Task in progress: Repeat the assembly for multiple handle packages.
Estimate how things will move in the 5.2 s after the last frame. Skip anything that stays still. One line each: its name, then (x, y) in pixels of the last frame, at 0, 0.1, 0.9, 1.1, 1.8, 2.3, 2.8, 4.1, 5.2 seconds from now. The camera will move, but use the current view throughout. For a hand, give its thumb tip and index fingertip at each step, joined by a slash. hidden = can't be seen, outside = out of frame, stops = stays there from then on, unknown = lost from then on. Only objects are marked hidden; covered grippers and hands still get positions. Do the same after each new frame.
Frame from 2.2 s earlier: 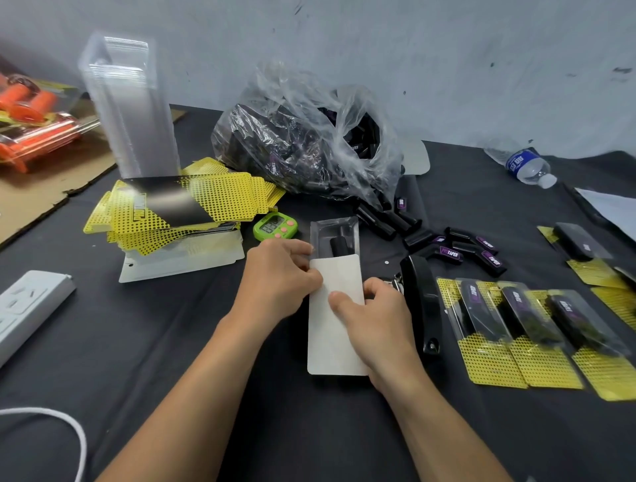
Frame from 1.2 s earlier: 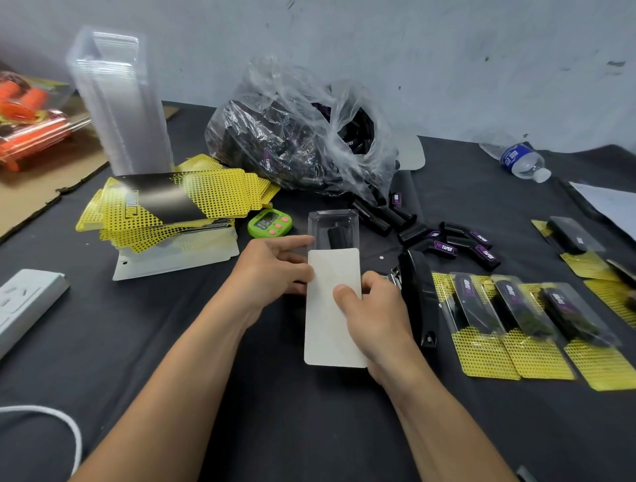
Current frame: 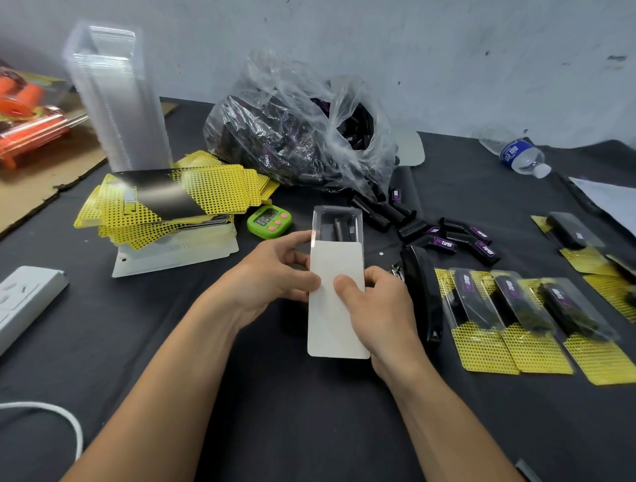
blister pack with yellow card and black handle: (337, 282) (338, 281) (339, 280) (341, 279) (327, 258) (316, 266) (352, 247) (341, 247) (350, 233)
left hand: (323, 286)/(329, 237) (322, 289)/(328, 238) (319, 275)/(315, 261) (323, 279)/(315, 267) (323, 235)/(308, 205) (301, 225)/(302, 206) (340, 233)/(362, 243) (333, 273)/(348, 228) (345, 273)/(364, 241)
right hand: (338, 277)/(343, 287) (340, 278)/(343, 287) (344, 278)/(346, 285) (349, 268)/(355, 296) (345, 285)/(348, 292) (339, 283)/(344, 302) (351, 289)/(356, 294) (351, 300)/(343, 283) (392, 261)/(383, 228)

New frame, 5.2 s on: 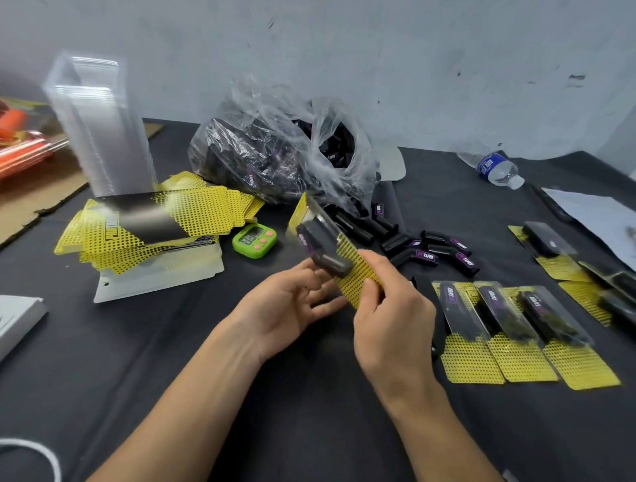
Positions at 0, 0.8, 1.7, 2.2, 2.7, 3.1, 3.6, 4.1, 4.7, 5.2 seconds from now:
blister pack with yellow card and black handle: (332, 250) (327, 260) (316, 257) (300, 250) (301, 246) (312, 233) (319, 234) (320, 234) (321, 236) (327, 238)
black stapler: (433, 316) (433, 316) (404, 310) (376, 308) (353, 332) (344, 329) (343, 329) (346, 330) (344, 327) (351, 332)
left hand: (329, 290)/(347, 258) (330, 280)/(326, 255) (305, 257)/(310, 253) (290, 250)/(292, 246) (290, 246)/(294, 243) (300, 243)/(304, 237) (305, 245)/(315, 234) (308, 245)/(318, 233) (313, 247)/(322, 240) (317, 247)/(328, 240)
right hand: (374, 277)/(364, 245) (352, 294)/(344, 291) (408, 292)/(443, 290) (365, 328)/(388, 283) (335, 356)/(352, 313) (315, 326)/(325, 303) (315, 325)/(329, 303) (319, 322)/(332, 301) (319, 318)/(328, 297) (323, 313)/(335, 300)

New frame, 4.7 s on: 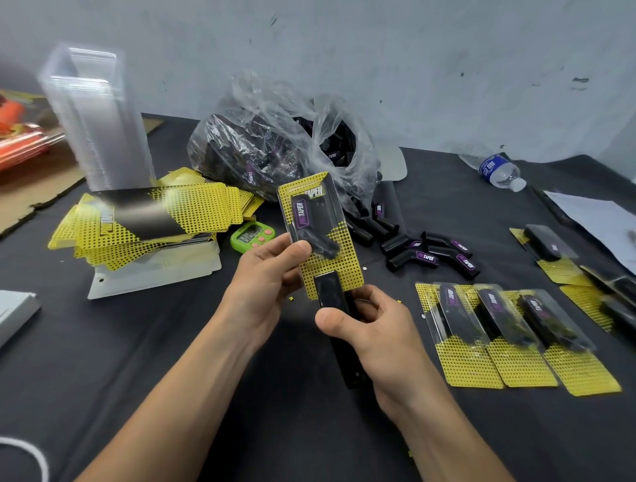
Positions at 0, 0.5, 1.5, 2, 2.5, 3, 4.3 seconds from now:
blister pack with yellow card and black handle: (320, 235) (326, 237) (342, 244) (351, 237) (355, 245) (369, 232) (489, 280)
black stapler: (342, 328) (349, 333) hidden hidden hidden (398, 303) (398, 303)
blister pack with yellow card and black handle: (458, 333) (458, 333) (458, 333) (458, 333) (458, 333) hidden (513, 314)
blister pack with yellow card and black handle: (562, 340) (562, 340) (562, 340) (562, 340) (562, 340) (562, 340) (576, 318)
left hand: (311, 246)/(321, 239) (316, 246)/(327, 239) (330, 274)/(337, 253) (327, 279)/(333, 279) (329, 286)/(334, 273) (361, 269)/(368, 258) (467, 284)/(444, 226)
right hand: (316, 319)/(326, 298) (321, 314)/(333, 301) (336, 290)/(334, 274) (347, 288)/(342, 280) (350, 289)/(348, 273) (417, 271)/(411, 265) (547, 319)/(597, 305)

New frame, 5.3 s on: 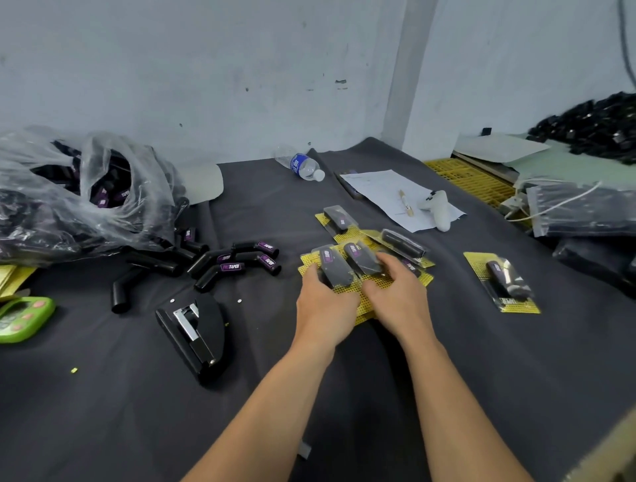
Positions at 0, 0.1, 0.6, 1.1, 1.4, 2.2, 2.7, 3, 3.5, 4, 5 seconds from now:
clear plastic blister shell: hidden hidden hidden hidden hidden outside outside outside outside (70, 273) (112, 327)
left hand: (352, 297)/(326, 256) (353, 294)/(325, 257) (253, 295)/(275, 268) outside outside outside outside outside outside (28, 310)/(38, 315) (87, 337)/(70, 311)
right hand: (367, 281)/(376, 250) (366, 280)/(376, 249) (270, 287)/(250, 269) outside outside outside outside outside outside (128, 289)/(98, 302) (143, 323)/(135, 322)

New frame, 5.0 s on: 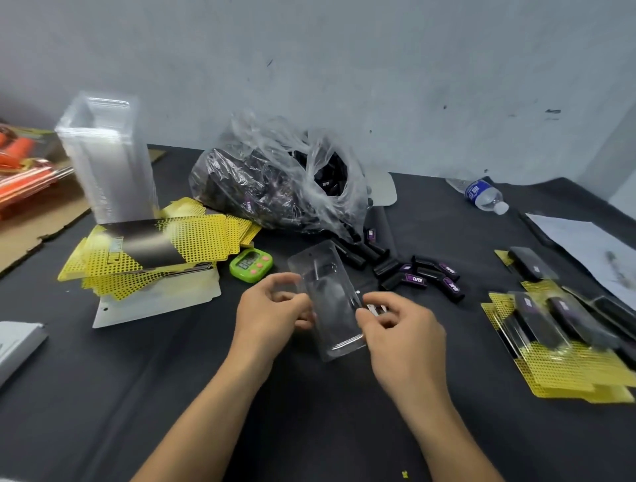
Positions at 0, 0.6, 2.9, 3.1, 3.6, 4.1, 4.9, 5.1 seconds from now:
clear plastic blister shell: (329, 300) (327, 336) hidden (283, 302) (281, 298) (286, 301) (302, 313) (302, 318)
yellow and black backing card: hidden hidden (172, 223) (328, 312) (324, 369) stops
black angled handle with purple label: hidden hidden hidden hidden (322, 272) (334, 256) (309, 314) (306, 317)
left hand: (306, 301)/(296, 274) (323, 309)/(322, 305) unknown
right hand: (358, 308)/(356, 305) (346, 302)/(347, 289) (279, 243)/(268, 245) (395, 311)/(383, 298) (318, 257)/(326, 262) (349, 261)/(335, 256) (316, 291)/(316, 307) (303, 289)/(311, 293)

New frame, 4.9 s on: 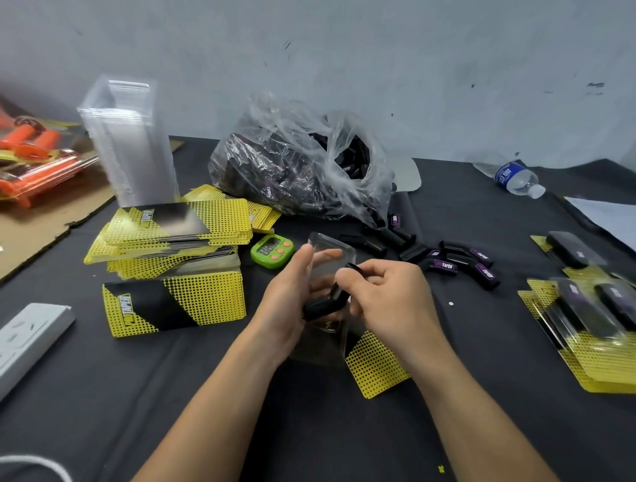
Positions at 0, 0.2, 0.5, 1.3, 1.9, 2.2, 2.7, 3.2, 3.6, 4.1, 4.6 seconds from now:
clear plastic blister shell: (326, 296) (326, 301) (326, 297) (325, 295) (302, 281) (294, 279) (293, 277) (304, 269) (310, 267) (327, 270) (338, 264)
yellow and black backing card: (372, 360) (372, 360) (372, 360) (372, 360) (346, 327) (340, 318) (359, 310) (336, 396) (346, 367) (342, 359) (364, 346)
black angled handle with purple label: (334, 296) (331, 299) (328, 294) (326, 290) (298, 273) (291, 270) (290, 269) (298, 264) (304, 267) (326, 267) (340, 265)
left hand: (309, 244)/(344, 256) (316, 246)/(355, 260) (313, 242)/(352, 259) (304, 245)/(340, 260) (266, 238)/(306, 244) (257, 238)/(299, 241) (256, 237)/(299, 240) (256, 241)/(298, 234) (263, 241)/(307, 238) (303, 249)/(331, 261) (310, 275)/(324, 283)
right hand: (342, 272)/(342, 288) (328, 270)/(336, 275) (336, 278)/(324, 253) (321, 298)/(311, 279) (322, 355)/(356, 332) (346, 344)/(362, 323) (384, 353)/(375, 340) (340, 373)/(319, 389) (355, 359)/(334, 365) (339, 344)/(337, 341) (368, 336)/(365, 339)

